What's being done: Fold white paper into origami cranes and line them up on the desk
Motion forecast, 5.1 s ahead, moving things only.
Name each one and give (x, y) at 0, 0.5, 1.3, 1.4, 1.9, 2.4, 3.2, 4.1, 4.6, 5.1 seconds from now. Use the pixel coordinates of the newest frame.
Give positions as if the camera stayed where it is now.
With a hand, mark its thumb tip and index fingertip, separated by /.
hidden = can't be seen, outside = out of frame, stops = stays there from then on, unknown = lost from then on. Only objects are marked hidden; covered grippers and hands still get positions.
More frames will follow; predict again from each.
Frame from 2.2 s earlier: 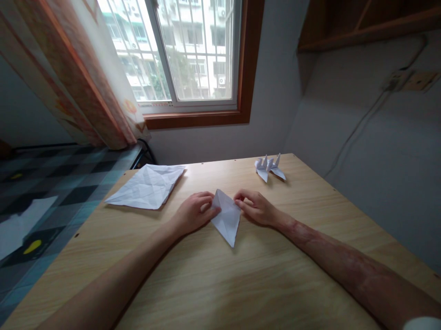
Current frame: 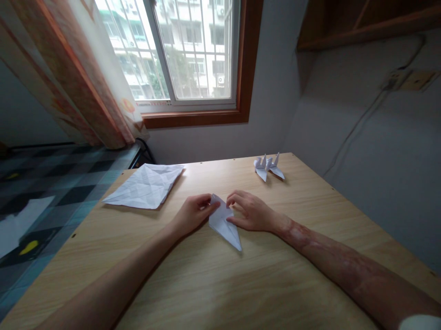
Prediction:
white paper being folded into a crane: (224, 223) (223, 213) (230, 210) (231, 210) (225, 198) (225, 197) (227, 208) (225, 207) (227, 202) (226, 203)
left hand: (220, 204)/(215, 212) (217, 206)/(218, 195) (225, 223)/(229, 210) (225, 221)/(229, 211) (217, 208)/(221, 209) (216, 202)/(216, 205) (221, 209)/(220, 195) (225, 213)/(219, 204) (222, 212)/(220, 207) (221, 211)/(226, 211)
right hand: (229, 219)/(227, 211) (231, 210)/(237, 211) (236, 201)/(235, 203) (237, 201)/(233, 204) (236, 195)/(232, 205) (234, 198)/(231, 194) (234, 205)/(229, 192) (238, 202)/(232, 190) (237, 200)/(234, 190) (233, 208)/(229, 212)

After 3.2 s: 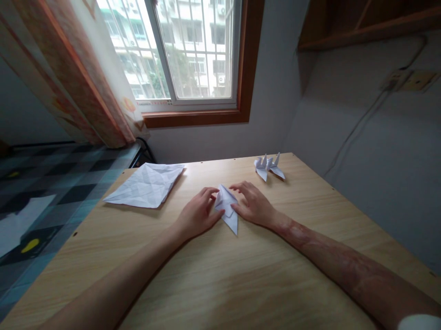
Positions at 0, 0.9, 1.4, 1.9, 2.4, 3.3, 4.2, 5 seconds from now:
white paper being folded into a crane: (227, 207) (226, 206) (228, 202) (227, 202) (222, 202) (220, 202) (222, 204) (217, 205)
left hand: (221, 209)/(221, 195) (225, 212)/(220, 204) (223, 211)/(220, 206) (222, 211)/(227, 211) (218, 210)/(222, 209) (222, 210)/(225, 205) (217, 211)/(221, 208) (219, 207)/(220, 208)
right hand: (234, 205)/(230, 192) (238, 201)/(232, 189) (237, 200)/(234, 190) (233, 208)/(229, 211) (231, 210)/(225, 212) (228, 217)/(220, 206) (235, 208)/(230, 191) (232, 218)/(220, 209)

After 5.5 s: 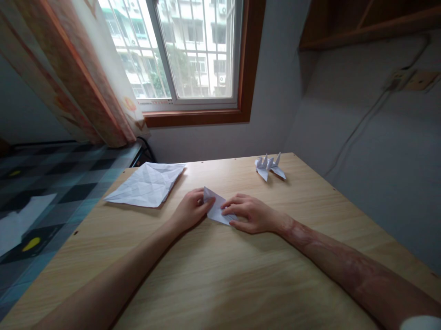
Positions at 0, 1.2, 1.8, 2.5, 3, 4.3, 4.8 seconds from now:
white paper being folded into a crane: (218, 208) (225, 208) (226, 206) (227, 206) (227, 210) (227, 219) (226, 219)
left hand: (214, 199)/(212, 205) (221, 211)/(221, 214) (222, 211)/(222, 214) (221, 209)/(223, 200) (221, 207)/(223, 207) (223, 215)/(225, 218) (221, 227)/(226, 219)
right hand: (231, 225)/(221, 218) (231, 211)/(231, 213) (232, 210)/(228, 203) (234, 206)/(227, 196) (232, 204)/(231, 205) (228, 225)/(229, 217) (232, 217)/(230, 217)

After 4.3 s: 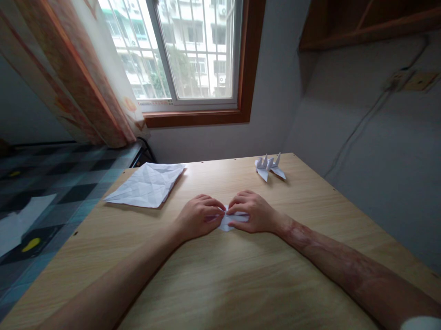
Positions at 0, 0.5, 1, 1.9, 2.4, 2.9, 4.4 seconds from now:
white paper being folded into a crane: (227, 219) (226, 219) (226, 218) (226, 206) (227, 216) stops
left hand: (223, 216)/(225, 219) (221, 228)/(226, 219) (218, 218)/(222, 217) (222, 207)/(222, 208) (223, 210)/(225, 208) (220, 215)/(224, 216) (222, 216)/(225, 218)
right hand: (228, 225)/(229, 218) (232, 218)/(230, 217) (229, 229)/(227, 218) (231, 210)/(230, 199) (230, 209)/(231, 210) (229, 232)/(229, 222) (230, 210)/(229, 212)

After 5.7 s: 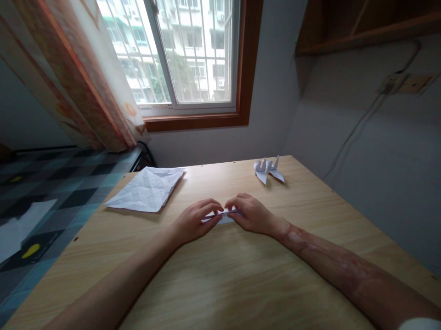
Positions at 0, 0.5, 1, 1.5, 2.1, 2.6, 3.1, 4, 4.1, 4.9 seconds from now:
white paper being folded into a crane: (225, 216) (229, 194) (225, 206) (225, 206) (226, 207) (224, 208) (224, 210) (228, 210) (228, 211) (227, 205)
left hand: (220, 217)/(223, 215) (220, 204)/(215, 203) (225, 208)/(223, 207) (226, 208)/(224, 210) (223, 205)/(218, 197) (224, 205)/(218, 194) (224, 205)/(217, 198) (226, 208)/(225, 201) (227, 208)/(225, 205) (225, 209)/(225, 199)
right hand: (229, 215)/(227, 212) (234, 195)/(238, 190) (226, 208)/(230, 204) (226, 210)/(232, 205) (228, 205)/(231, 196) (228, 207)/(229, 195) (228, 207)/(229, 198) (228, 206)/(229, 202) (229, 204)/(231, 206) (226, 207)/(225, 199)

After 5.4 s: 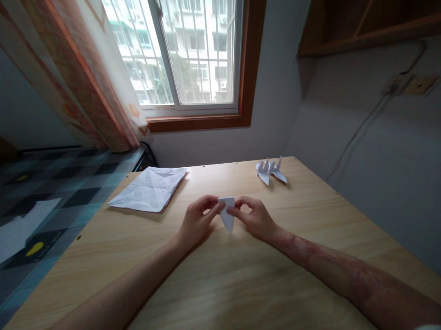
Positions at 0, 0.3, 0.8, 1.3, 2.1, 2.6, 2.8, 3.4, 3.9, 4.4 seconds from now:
white paper being folded into a crane: (227, 211) (229, 210) (225, 213) (227, 211) (228, 208) (233, 211) (231, 211) (230, 211) (229, 201) (228, 206)
left hand: (225, 205)/(222, 206) (226, 206)/(222, 202) (226, 206)/(219, 206) (228, 209)/(222, 205) (225, 207)/(224, 198) (228, 210)/(228, 206) (228, 207)/(226, 209) (227, 206)/(227, 200) (226, 206)/(226, 191) (224, 206)/(225, 201)
right hand: (228, 209)/(231, 212) (230, 208)/(237, 213) (229, 209)/(231, 216) (232, 207)/(235, 211) (233, 211)/(230, 197) (232, 203)/(235, 207) (232, 204)/(234, 207) (232, 205)/(231, 200) (231, 215)/(229, 192) (228, 211)/(226, 199)

